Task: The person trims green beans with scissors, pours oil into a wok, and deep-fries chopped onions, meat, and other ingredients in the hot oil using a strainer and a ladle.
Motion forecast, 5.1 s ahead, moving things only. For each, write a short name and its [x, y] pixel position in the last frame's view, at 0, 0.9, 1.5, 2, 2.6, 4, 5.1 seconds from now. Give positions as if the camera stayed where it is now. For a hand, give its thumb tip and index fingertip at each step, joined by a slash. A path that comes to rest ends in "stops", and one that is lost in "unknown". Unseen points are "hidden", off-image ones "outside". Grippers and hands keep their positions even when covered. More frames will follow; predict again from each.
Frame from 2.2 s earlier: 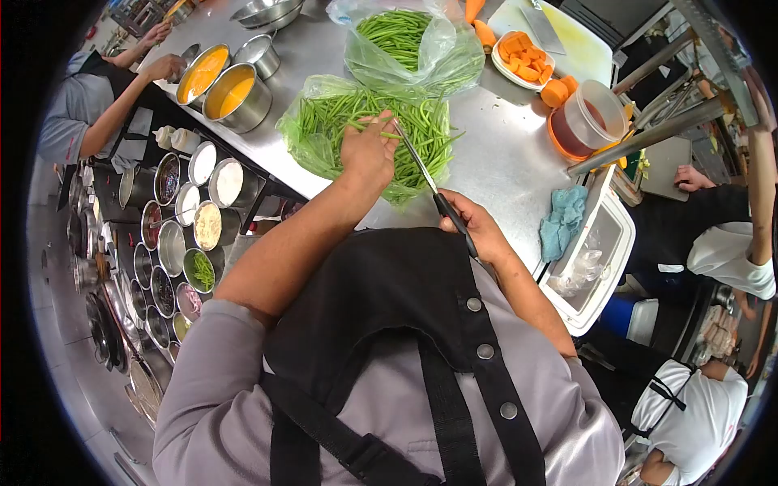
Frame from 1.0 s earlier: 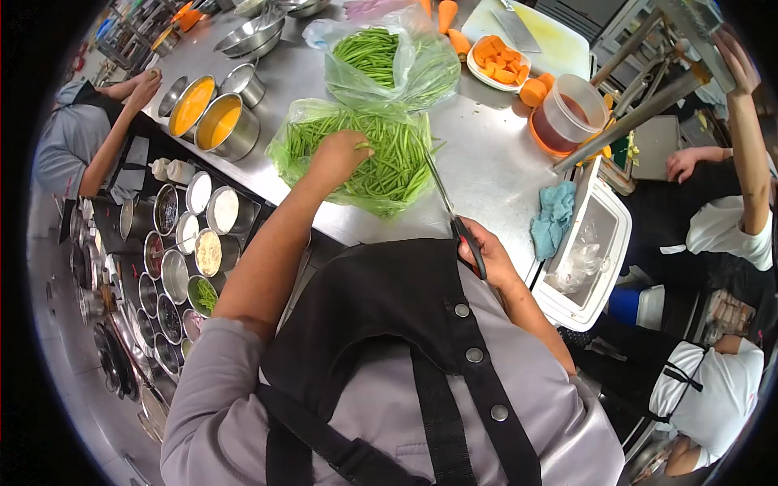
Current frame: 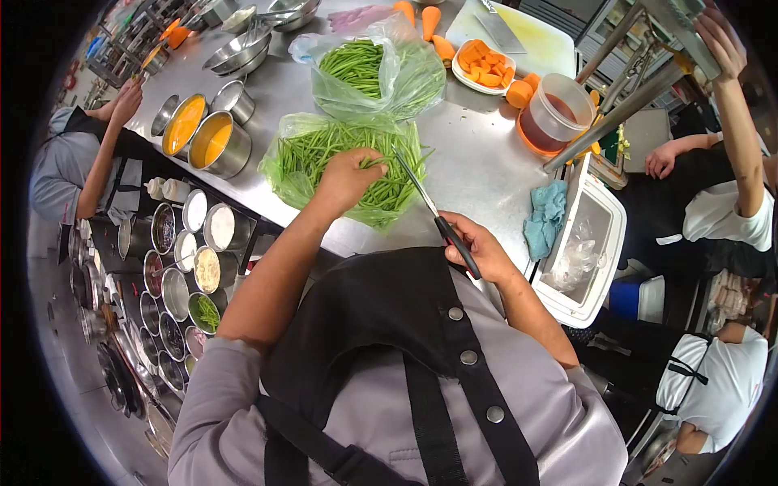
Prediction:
small handful of green beans: [372, 163] [397, 162] [385, 162] [379, 171] [343, 159] [329, 169] [344, 162]
left hand: [386, 164]/[379, 161] [406, 166]/[407, 156] [394, 163]/[383, 166] [390, 178]/[367, 192] [349, 141]/[356, 148] [326, 140]/[327, 139] [338, 140]/[344, 147]
right hand: [441, 251]/[437, 214] [457, 235]/[446, 217] [445, 250]/[443, 208] [442, 260]/[439, 210] [443, 242]/[432, 218] [439, 228]/[425, 215] [444, 239]/[438, 224]

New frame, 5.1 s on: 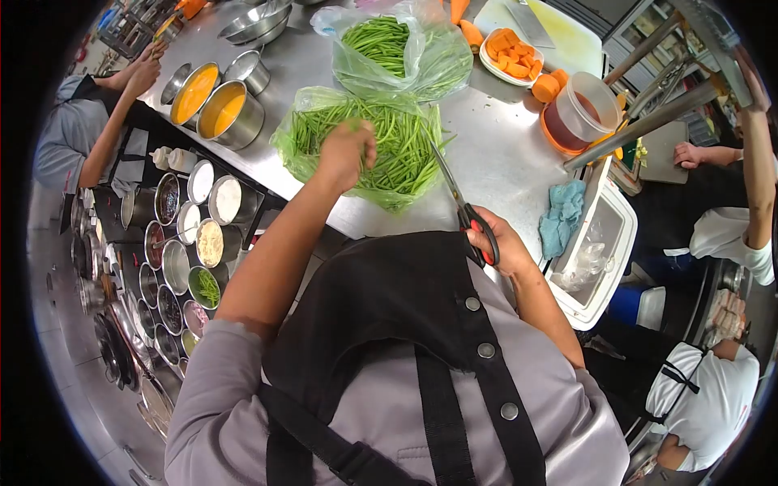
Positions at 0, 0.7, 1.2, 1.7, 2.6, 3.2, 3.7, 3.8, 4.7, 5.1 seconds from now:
red and black kitchen scissors: [462, 204] [447, 203] [445, 204] [445, 198] [460, 207] [464, 211] [466, 212] [465, 208] [453, 208] [446, 203]
small handful of green beans: [363, 140] [386, 155] [362, 156] [368, 163] [405, 142] [391, 127] [377, 95] hidden hidden hidden
left hand: [359, 116]/[364, 124] [392, 158]/[381, 151] [364, 138]/[359, 131] [370, 146]/[365, 135] [409, 145]/[397, 139] [402, 130]/[395, 128] [394, 104]/[389, 110] [390, 111]/[387, 110] [370, 147]/[370, 136] [376, 146]/[366, 135]

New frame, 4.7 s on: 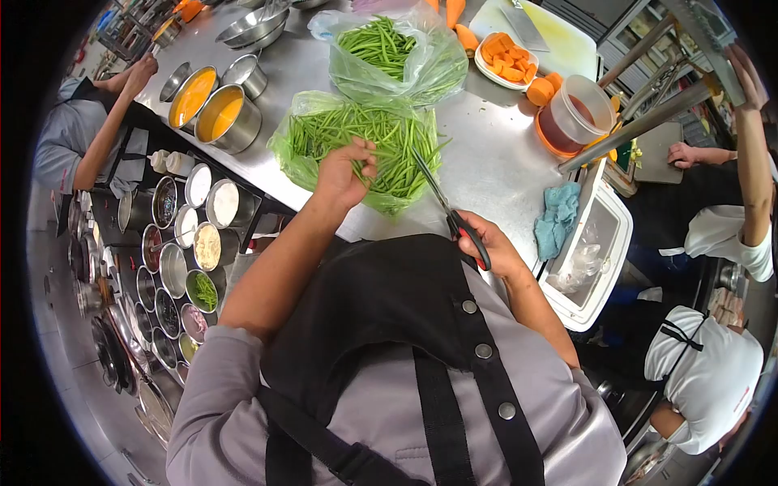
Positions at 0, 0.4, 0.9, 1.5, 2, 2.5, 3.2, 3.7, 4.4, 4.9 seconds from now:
red and black kitchen scissors: [449, 210] [442, 206] [517, 210] [452, 206] [448, 204] [450, 211] [492, 193] [457, 213] [450, 204] [455, 208]
small handful of green beans: [362, 169] [369, 169] [375, 157] [382, 143] [386, 152] [372, 160] [378, 152] [382, 147] [378, 150] [374, 167]
left hand: [367, 151]/[367, 140] [373, 150]/[363, 139] [340, 128]/[333, 126] [389, 147]/[385, 137] [394, 156]/[392, 148] [376, 141]/[370, 136] [362, 131]/[362, 127] [390, 152]/[383, 143] [388, 159]/[386, 157] [387, 146]/[383, 140]
right hand: [454, 237]/[447, 214] [457, 237]/[442, 206] [493, 230]/[500, 192] [454, 236]/[451, 206] [453, 230]/[446, 206] [462, 235]/[447, 217] [466, 225]/[481, 189] [463, 247]/[456, 210] [452, 234]/[445, 206] [455, 247]/[454, 206]

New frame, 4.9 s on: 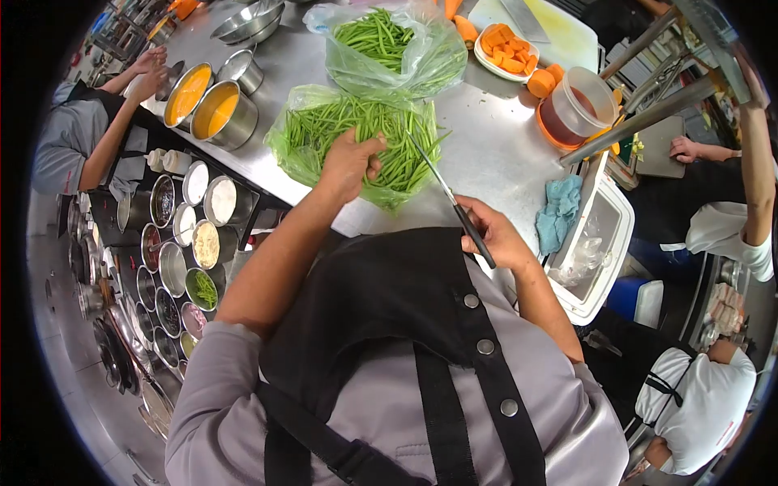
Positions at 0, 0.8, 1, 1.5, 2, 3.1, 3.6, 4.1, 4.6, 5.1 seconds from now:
red and black kitchen scissors: [455, 203] [451, 212] [449, 211] [465, 205] [470, 201] [471, 221] [669, 330] [487, 234] [495, 239] [495, 239]
small handful of green beans: [372, 162] [367, 147] [369, 145] [367, 152] hidden hidden hidden hidden hidden hidden
left hand: [385, 140]/[380, 134] [377, 145]/[377, 142] [379, 145]/[378, 140] [370, 125]/[369, 125] [395, 132]/[393, 127] [387, 201]/[390, 185] [399, 221]/[397, 211] [288, 135]/[280, 115] [341, 97]/[322, 70] [343, 74]/[341, 71]
right hand: [455, 243]/[454, 200] [456, 242]/[451, 212] [455, 242]/[449, 209] [461, 234]/[468, 204] [470, 228]/[472, 205] [469, 251]/[479, 227] [640, 308]/[653, 312] [485, 259]/[504, 240] [416, 94]/[448, 76] [441, 96]/[440, 95]

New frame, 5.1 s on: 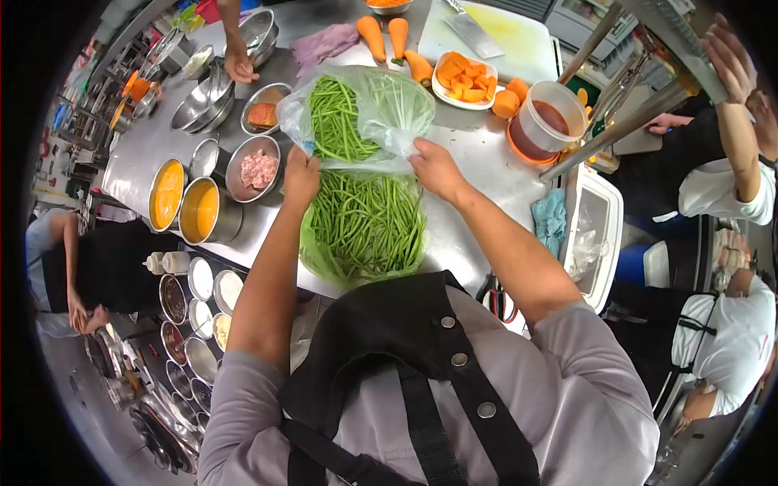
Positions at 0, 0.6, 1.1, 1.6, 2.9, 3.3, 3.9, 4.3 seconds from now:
red and black kitchen scissors: [495, 289] [495, 289] [493, 272] [507, 277] [487, 256] stops
green plastic bag of green beans: [363, 224] [363, 224] [394, 226] [432, 248] [456, 253] stops
clear plastic bag of green beans: [359, 115] [463, 157] [449, 150] stops
left hand: [312, 153]/[309, 149] [403, 189]/[396, 175] [387, 250]/[374, 209] [427, 284]/[419, 233] [402, 266]/[399, 240] [412, 288]/[411, 274] [406, 308]/[403, 299] [409, 304]/[402, 293]
right hand: [412, 155]/[411, 153] [543, 221]/[540, 210] [478, 300]/[497, 273] [497, 292]/[517, 277] [550, 263]/[555, 253] [538, 201]/[538, 195] [514, 208]/[513, 206] [595, 198]/[596, 192]

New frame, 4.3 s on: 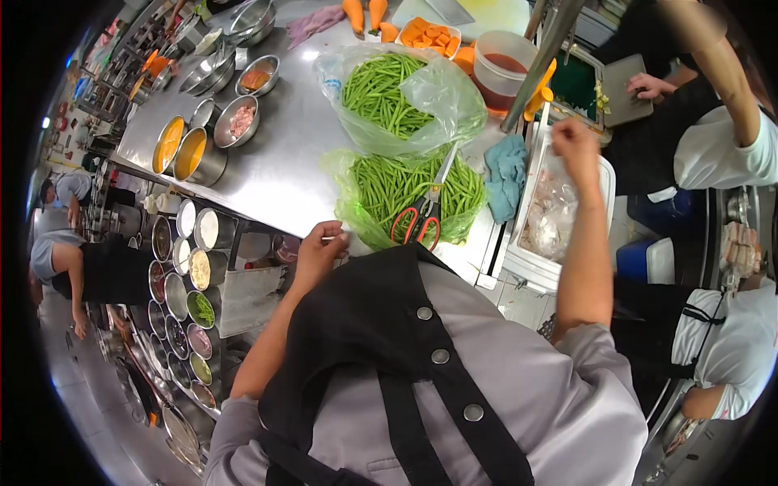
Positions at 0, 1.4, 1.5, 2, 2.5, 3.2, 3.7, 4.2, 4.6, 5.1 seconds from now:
large black wok: hidden hidden hidden hidden hidden [212, 485] outside outside outside outside
left hand: [342, 230]/[340, 222] [310, 269]/[311, 262] [308, 270]/[309, 263] [285, 282]/[287, 278] [163, 467]/[181, 457] [221, 416]/[227, 410] [266, 472]/[260, 476] outside outside outside
right hand: [551, 134]/[553, 128] [491, 203]/[491, 200] [488, 200]/[489, 196] [606, 195]/[611, 159] [286, 165]/[229, 259] [243, 326]/[249, 324] [302, 300]/[303, 293] [268, 356]/[268, 355] [262, 408]/[256, 415] [259, 424]/[261, 414]

